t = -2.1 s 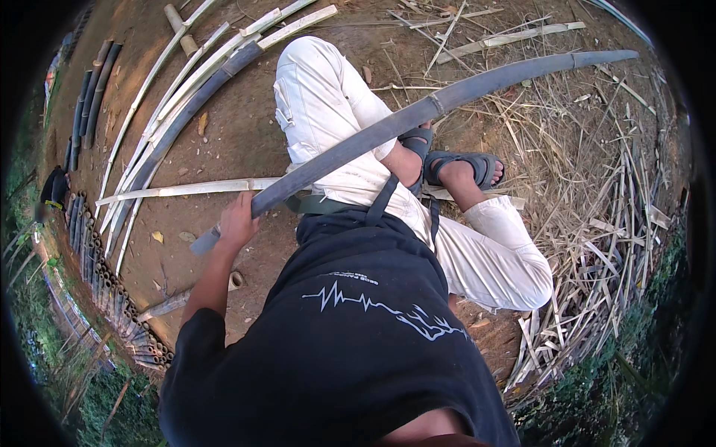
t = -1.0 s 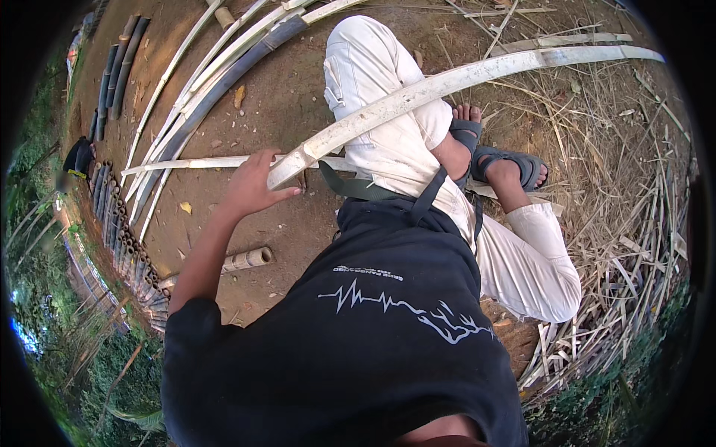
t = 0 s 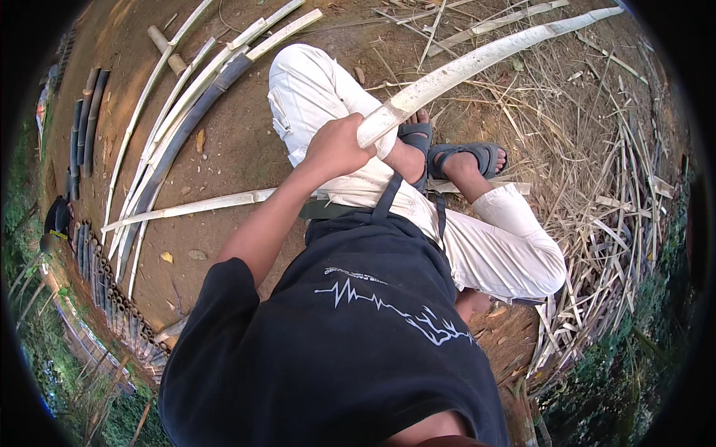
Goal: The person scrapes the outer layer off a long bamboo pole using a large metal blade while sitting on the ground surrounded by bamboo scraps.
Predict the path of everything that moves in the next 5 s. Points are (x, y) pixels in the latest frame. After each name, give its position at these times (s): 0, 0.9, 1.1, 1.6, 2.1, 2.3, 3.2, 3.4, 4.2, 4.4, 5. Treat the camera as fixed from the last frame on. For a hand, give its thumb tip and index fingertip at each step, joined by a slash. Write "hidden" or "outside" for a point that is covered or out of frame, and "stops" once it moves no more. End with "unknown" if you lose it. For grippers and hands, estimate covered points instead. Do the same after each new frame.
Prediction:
long split bamboo slat: (464, 69) (468, 113) (466, 118) (469, 117) (467, 117) (469, 114) (441, 92) (451, 71) (423, 77) (417, 76) (415, 72)
machete with wooden handle: hidden (376, 178) (405, 180) (401, 195) (395, 199) (436, 156) (502, 96) (450, 110) (476, 73) (426, 111) (403, 115)
left hand: (371, 151)/(361, 131) (388, 184)/(398, 199) (388, 195)/(401, 199) (404, 199)/(412, 203) (403, 195)/(414, 197) (409, 189)/(416, 194) (301, 207)/(308, 216) (272, 214)/(281, 224) (238, 249)/(240, 254) (244, 223)/(236, 221) (360, 136)/(351, 116)
right hand: (491, 290)/(485, 296) (425, 228)/(439, 210) (445, 234)/(458, 226) (466, 220)/(478, 213) (471, 219)/(481, 212) (477, 212)/(491, 205) (512, 139)/(522, 137) (476, 151)/(488, 144) (490, 115)/(501, 113) (453, 136)/(463, 128) (431, 145)/(443, 132)

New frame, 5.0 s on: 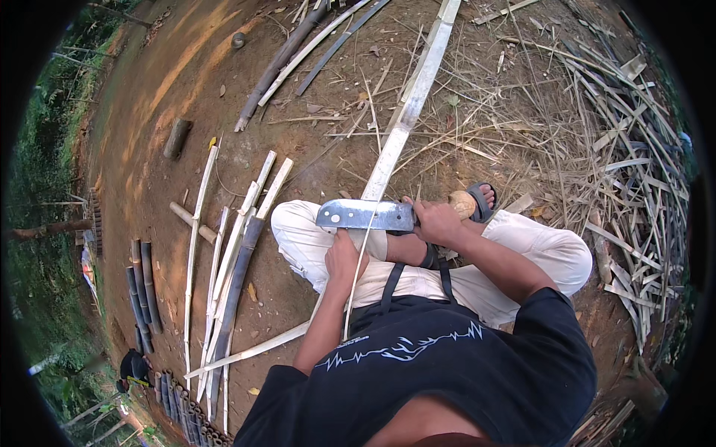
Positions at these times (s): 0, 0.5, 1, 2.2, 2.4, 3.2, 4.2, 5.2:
long split bamboo slat: (383, 170) (393, 164) (399, 182) (373, 162) (376, 161) (387, 175) (387, 220) (390, 206)
machete with wooden handle: (384, 216) (400, 193) (422, 130) (400, 185) (403, 186) (433, 150) (410, 187) (422, 150)
left hand: (360, 249)/(345, 238) (357, 270)/(342, 260) (361, 283)/(345, 275) (300, 365)/(283, 351) (297, 300)/(286, 284) (344, 304)/(327, 295) (359, 322)/(340, 311) (360, 317)/(344, 306)
right hand: (418, 225)/(420, 209) (435, 183)/(440, 176) (449, 164)/(456, 158) (430, 197)/(435, 188) (431, 203)/(436, 194) (460, 167)/(464, 159) (449, 192)/(452, 183) (451, 174)/(457, 169)

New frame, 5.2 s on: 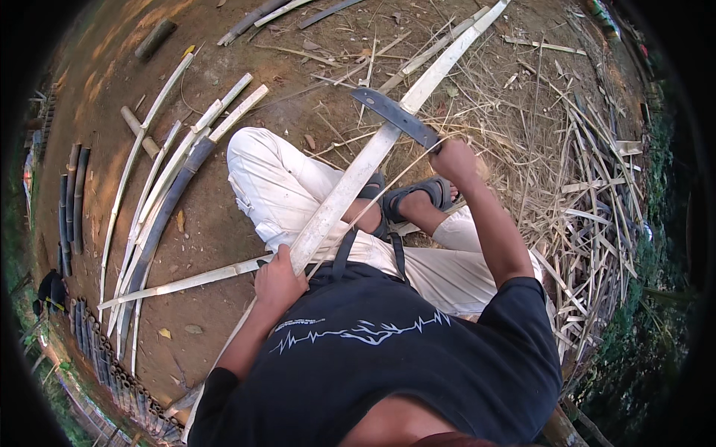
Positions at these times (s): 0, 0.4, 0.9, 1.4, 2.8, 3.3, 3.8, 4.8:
long split bamboo slat: (364, 165) (360, 160) (360, 138) (362, 123) (399, 64) (395, 120) (386, 143) (379, 155)
machete with wooden handle: (408, 123) (390, 127) (374, 165) (367, 153) (387, 117) (367, 165) (367, 183) (446, 110)
left hand: (299, 275)/(284, 259) (301, 266)/(286, 251) (286, 279)/(271, 262) (275, 283)/(260, 267) (352, 154)/(327, 141) (341, 191)/(328, 179) (343, 208)/(324, 198) (304, 251)/(288, 240)
right hand: (430, 155)/(436, 153) (420, 158)/(427, 152) (416, 168)/(419, 158) (409, 153)/(413, 145) (395, 163)/(409, 148) (388, 194)/(405, 182) (401, 202)/(413, 190) (449, 145)/(455, 145)

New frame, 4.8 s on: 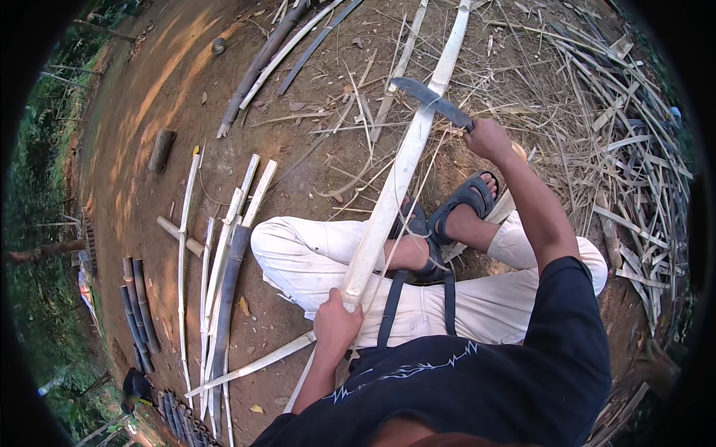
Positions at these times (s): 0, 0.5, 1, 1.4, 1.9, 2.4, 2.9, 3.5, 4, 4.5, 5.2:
long split bamboo slat: (397, 184) (393, 193) (387, 192) (387, 193) (398, 190) (394, 193) (375, 209) (381, 200) (364, 243) (369, 248) (371, 228)
machete with wooden handle: (443, 107) (424, 154) (437, 118) (440, 119) (444, 95) (455, 92) (404, 180) (413, 147) (381, 213) (387, 217) (409, 136)
left hand: (360, 306)/(341, 300) (353, 321)/(335, 314) (341, 336)/(324, 327) (337, 343)/(321, 338) (341, 354)/(326, 348) (329, 367)/(308, 356) (366, 240)/(342, 234) (377, 242)/(377, 252) (360, 298)/(360, 306) (361, 320)/(360, 329) (334, 359)/(330, 369)
right hand: (463, 142)/(470, 139) (461, 171)/(468, 164) (464, 142)/(472, 138) (467, 138)/(474, 132) (468, 125)/(475, 122) (475, 118)/(483, 117) (439, 197)/(445, 184) (444, 173)/(452, 167) (420, 218)/(423, 206) (430, 216)/(432, 208) (436, 158)/(444, 156)

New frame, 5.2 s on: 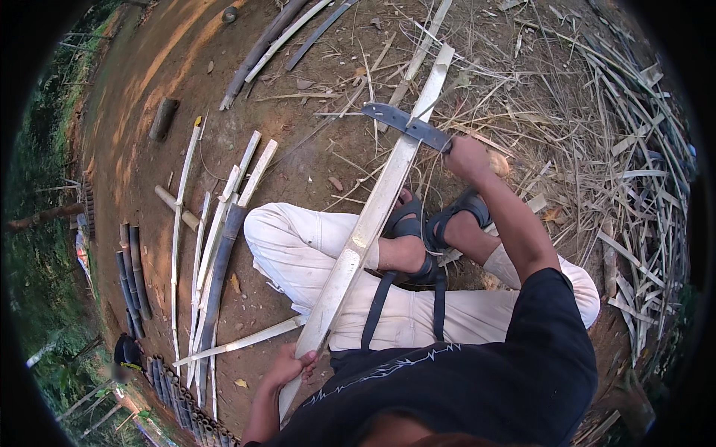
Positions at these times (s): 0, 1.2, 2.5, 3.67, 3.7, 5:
long split bamboo slat: (369, 223) (376, 213) (369, 201) (383, 172) (382, 166) (413, 164)
machete with wooden handle: (421, 131) (443, 112) (430, 118) (460, 126) (464, 121) (489, 177)
left hand: (318, 352)/(314, 361) (288, 387)/(285, 390) (277, 356)/(274, 362) (320, 284)/(332, 309) (323, 277)/(336, 303) (340, 159)/(325, 151)
right hand: (446, 157)/(455, 156) (459, 141)/(466, 143) (459, 142)/(462, 139) (454, 162)/(459, 170) (457, 163)/(460, 172) (472, 183)/(471, 189)

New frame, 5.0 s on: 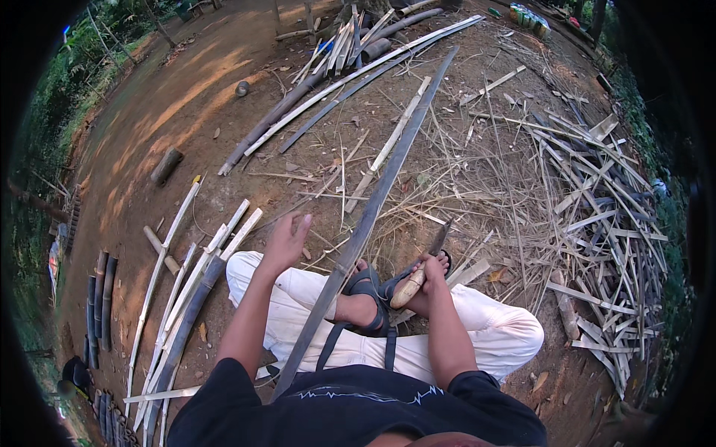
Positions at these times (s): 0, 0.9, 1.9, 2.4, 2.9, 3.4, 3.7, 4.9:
long split bamboo slat: (364, 229) (274, 267) (276, 216) (250, 210) (284, 198) (338, 211) (360, 216) (381, 227)
machete with wooden handle: (434, 248) (428, 252) (397, 241) (397, 241) (397, 241) (405, 238) (410, 236) (340, 289)
thin bamboo sliver: (324, 255) (324, 255) (296, 287) (252, 261) hidden hidden hidden hidden
left hand: (309, 219)/(298, 216) (249, 328)/(234, 313) (244, 282)/(231, 269) (218, 269)/(212, 260) (233, 290)/(229, 284) (285, 342)/(275, 334) (292, 346)/(278, 337) (318, 333)/(311, 332)
right hand: (420, 255)/(420, 260) (417, 253)/(419, 259) (292, 310)/(290, 320) (248, 262)/(240, 269) (501, 197)/(494, 204) (370, 264)/(405, 257) (380, 260)/(383, 260) (382, 310)/(391, 294)

